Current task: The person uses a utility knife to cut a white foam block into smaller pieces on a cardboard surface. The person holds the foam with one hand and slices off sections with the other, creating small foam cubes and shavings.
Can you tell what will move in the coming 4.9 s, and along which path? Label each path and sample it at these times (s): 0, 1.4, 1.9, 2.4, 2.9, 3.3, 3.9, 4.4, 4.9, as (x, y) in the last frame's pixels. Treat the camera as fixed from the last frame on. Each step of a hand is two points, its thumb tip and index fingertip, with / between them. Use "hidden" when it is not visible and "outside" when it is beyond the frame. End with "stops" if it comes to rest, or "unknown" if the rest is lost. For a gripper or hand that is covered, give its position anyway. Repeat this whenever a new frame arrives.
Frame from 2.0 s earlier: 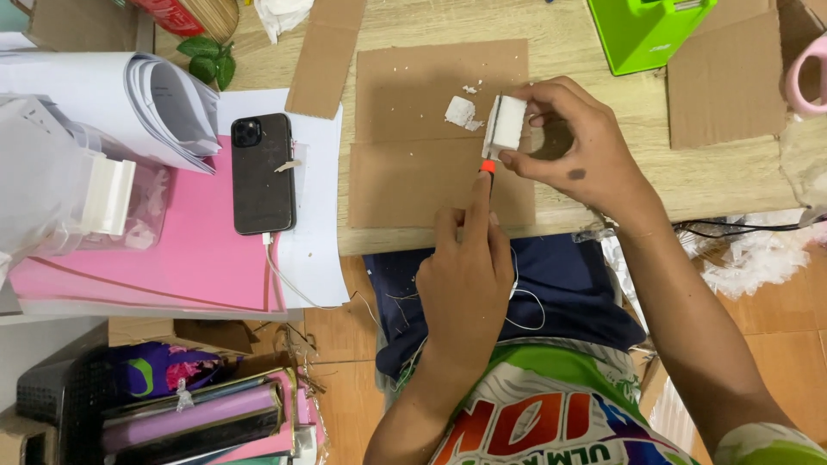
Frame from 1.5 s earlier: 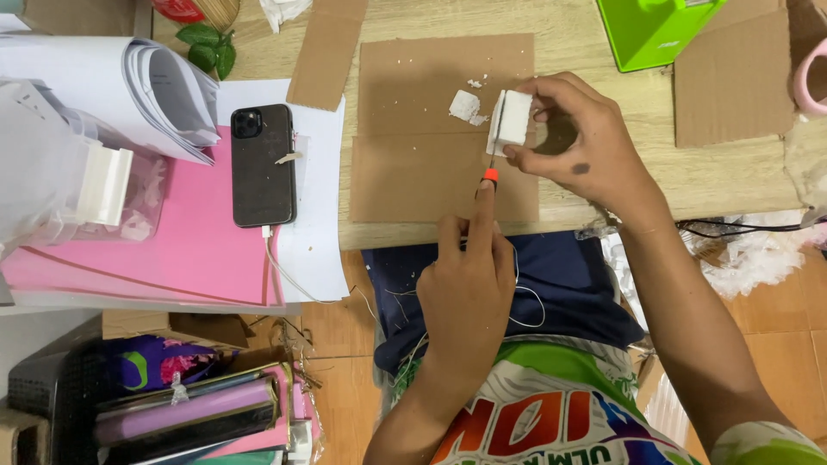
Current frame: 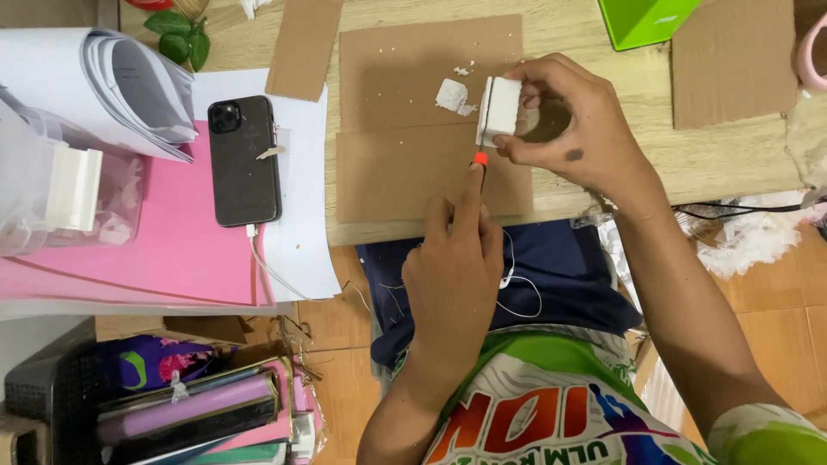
black and orange utility knife: (479, 163) (473, 173) (476, 163) (475, 175) (480, 156) (478, 177) (480, 164) (464, 206) (392, 143)
white foam block: (500, 110) (502, 109) (502, 108) (503, 112) (505, 110) (503, 113) (504, 109) (513, 108) (491, 176)
left hand: (479, 215)/(478, 168) (472, 223)/(471, 182) (470, 213)/(473, 170) (472, 224)/(473, 181) (479, 204)/(478, 161) (476, 229)/(476, 184) (486, 212)/(476, 172) (463, 259)/(458, 210) (506, 204)/(453, 192)
right hand: (496, 142)/(505, 84) (497, 143)/(496, 76) (494, 140)/(497, 77) (498, 144)/(498, 81) (500, 143)/(503, 80) (500, 143)/(501, 79) (499, 137)/(504, 80) (513, 138)/(524, 75) (512, 211)/(524, 135)

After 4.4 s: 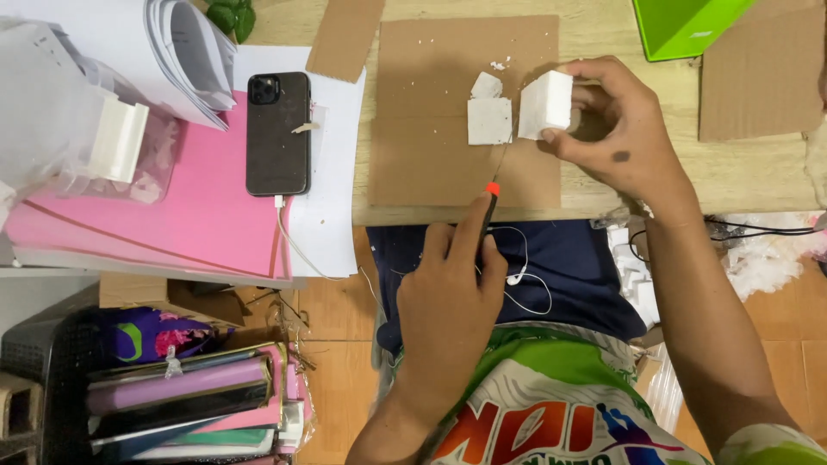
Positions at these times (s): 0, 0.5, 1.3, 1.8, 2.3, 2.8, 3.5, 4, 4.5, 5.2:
black and orange utility knife: (492, 194) (433, 124) (418, 216) (493, 164) (525, 201) (529, 200) (478, 143) (435, 68) (431, 58) (421, 50)
white foam block: (545, 106) (523, 166) (515, 181) (581, 149) (561, 146) (561, 147) (604, 110) (540, 21) (543, 4) (539, 5)
thin square foam slice: (490, 121) (490, 121) (649, 75) (642, 89) stops
left hand: (486, 245)/(487, 197) (539, 190)/(485, 177) (496, 204)/(462, 215) (527, 206)/(514, 208) (523, 244)/(518, 194) (526, 243)/(521, 195) (477, 194)/(457, 141) (423, 120)/(415, 72) (420, 94)/(408, 57) (414, 88)/(402, 43)
right hand: (542, 135)/(560, 76) (537, 204)/(556, 130) (619, 113)/(622, 81) (552, 169)/(577, 102) (533, 171)/(550, 117) (530, 171)/(548, 119) (627, 107)/(631, 55) (537, 60)/outside (543, 34)/outside (567, 47)/outside

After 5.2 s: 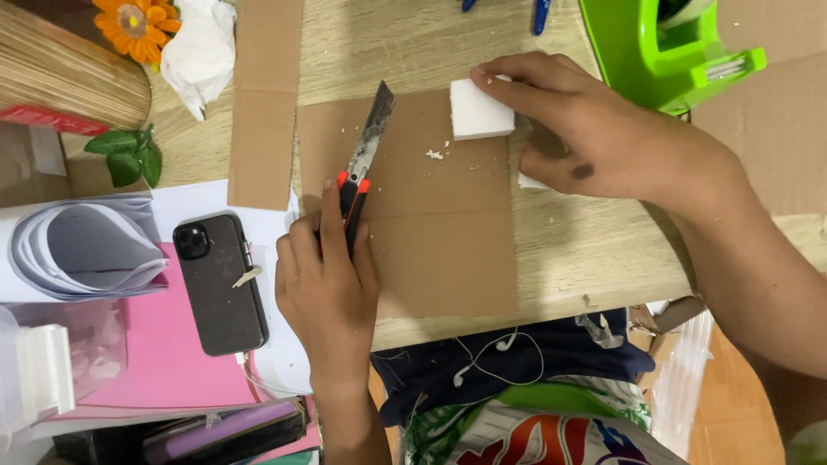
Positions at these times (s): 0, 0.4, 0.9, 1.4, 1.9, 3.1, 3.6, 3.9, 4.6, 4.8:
black and orange utility knife: (354, 181) (338, 175) (418, 58) (431, 55) (431, 54) (430, 51) (436, 43) stops
left hand: (356, 222)/(329, 186) (362, 205)/(350, 200) (457, 115)/(424, 117) (462, 101)/(427, 106) (461, 104)/(426, 112) (462, 105)/(428, 103) (460, 105)/(432, 106) (460, 106)/(433, 99) (460, 105)/(433, 103) (461, 109)/(427, 108)
right hand: (524, 147)/(473, 78) (518, 117)/(479, 77) (545, 94)/(481, 43) (591, 79)/(519, 36) (515, 84)/(554, 103) (498, 134)/(475, 87) (498, 140)/(476, 84) (538, 145)/(477, 87) (511, 132)/(476, 91) (486, 136)/(477, 90)

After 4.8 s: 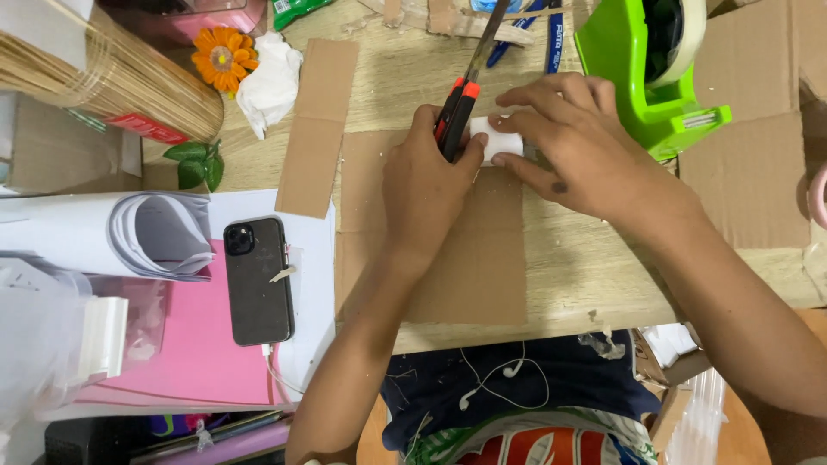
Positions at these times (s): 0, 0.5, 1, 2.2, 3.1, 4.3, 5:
black and orange utility knife: (465, 90) (438, 173) (438, 208) (469, 184) (469, 229) (451, 206) (464, 222)
white foam block: (498, 139) (492, 150) (490, 161) (485, 166) (492, 170) (489, 178) (487, 176)
left hand: (481, 140)/(452, 137) (457, 224)/(443, 227) (449, 257)/(427, 207) (508, 234)/(468, 195) (504, 261)/(467, 236) (468, 252)/(446, 211) (474, 265)/(465, 232)
right hand: (501, 163)/(495, 125) (498, 168)/(491, 136) (495, 178)/(478, 149) (490, 182)/(474, 156) (495, 184)/(481, 159) stops

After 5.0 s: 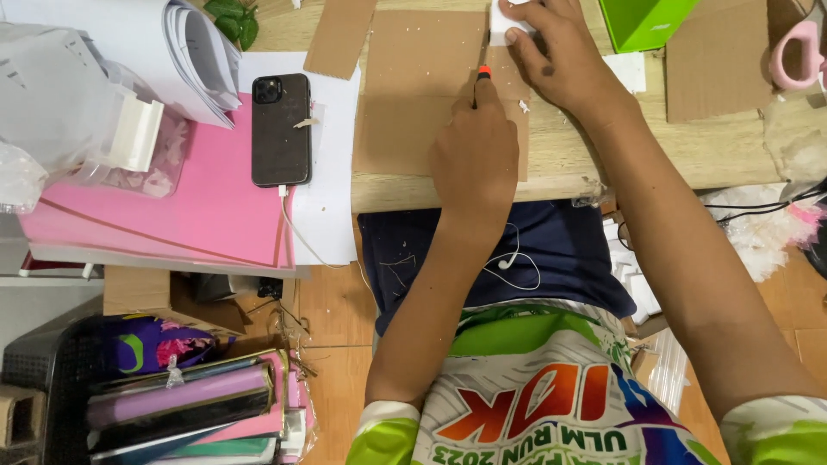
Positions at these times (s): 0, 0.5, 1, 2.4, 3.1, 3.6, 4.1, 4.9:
black and orange utility knife: (483, 72) (449, 70) (423, 63) (426, 73) (425, 71) (451, 54) (471, 49) (467, 68)
white foam block: (509, 21) (513, 14) outside (490, 28) stops
left hand: (487, 118)/(482, 87) (449, 132)/(421, 87) (412, 132)/(400, 88) (422, 134)/(401, 93) (413, 135)/(402, 96) (452, 109)/(438, 62) (477, 95)/(463, 56) (462, 112)/(460, 71)
right hand: (514, 31)/(502, 9) (514, 32)/(504, 2) outside (476, 42)/(536, 48) (487, 46)/(521, 50) (486, 49)/(509, 39) stops

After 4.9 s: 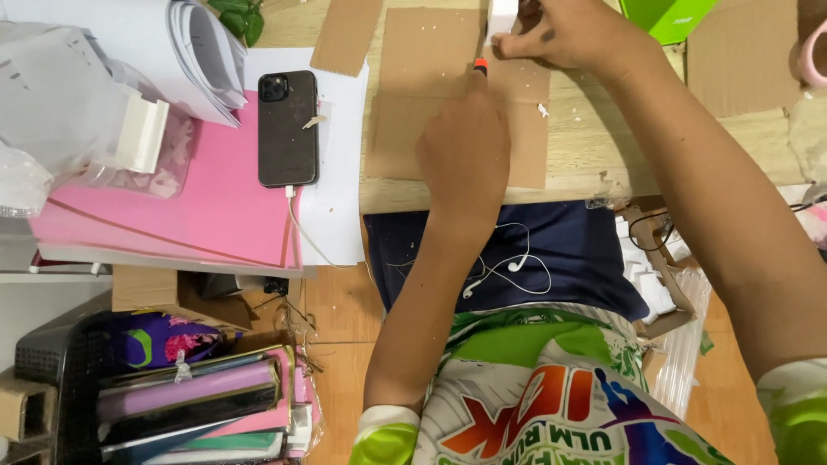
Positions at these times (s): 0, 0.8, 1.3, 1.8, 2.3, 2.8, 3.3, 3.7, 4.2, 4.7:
black and orange utility knife: (479, 66) (477, 50) (478, 88) (408, 59) (410, 57) (413, 55) (412, 56) (414, 57) (420, 63) (433, 48)
white foam block: (501, 19) (506, 10) (501, 18) outside (469, 11) (464, 19) stops
left hand: (474, 112)/(472, 69) (483, 98)/(467, 55) (480, 141)/(469, 103) (413, 109)/(372, 69) (413, 106)/(374, 65) (417, 104)/(376, 65) (418, 102)/(375, 65) (418, 102)/(377, 64) (420, 110)/(407, 83) (438, 94)/(429, 49)
right hand: (501, 48)/(522, 30) (501, 45)/(499, 23) (499, 45)/(523, 32) (521, 10)/(546, 16) (469, 35)/(504, 33) (462, 45)/(516, 37) (464, 47)/(497, 40) (463, 47)/(496, 39) (468, 45)/(471, 6) (469, 45)/(470, 12)

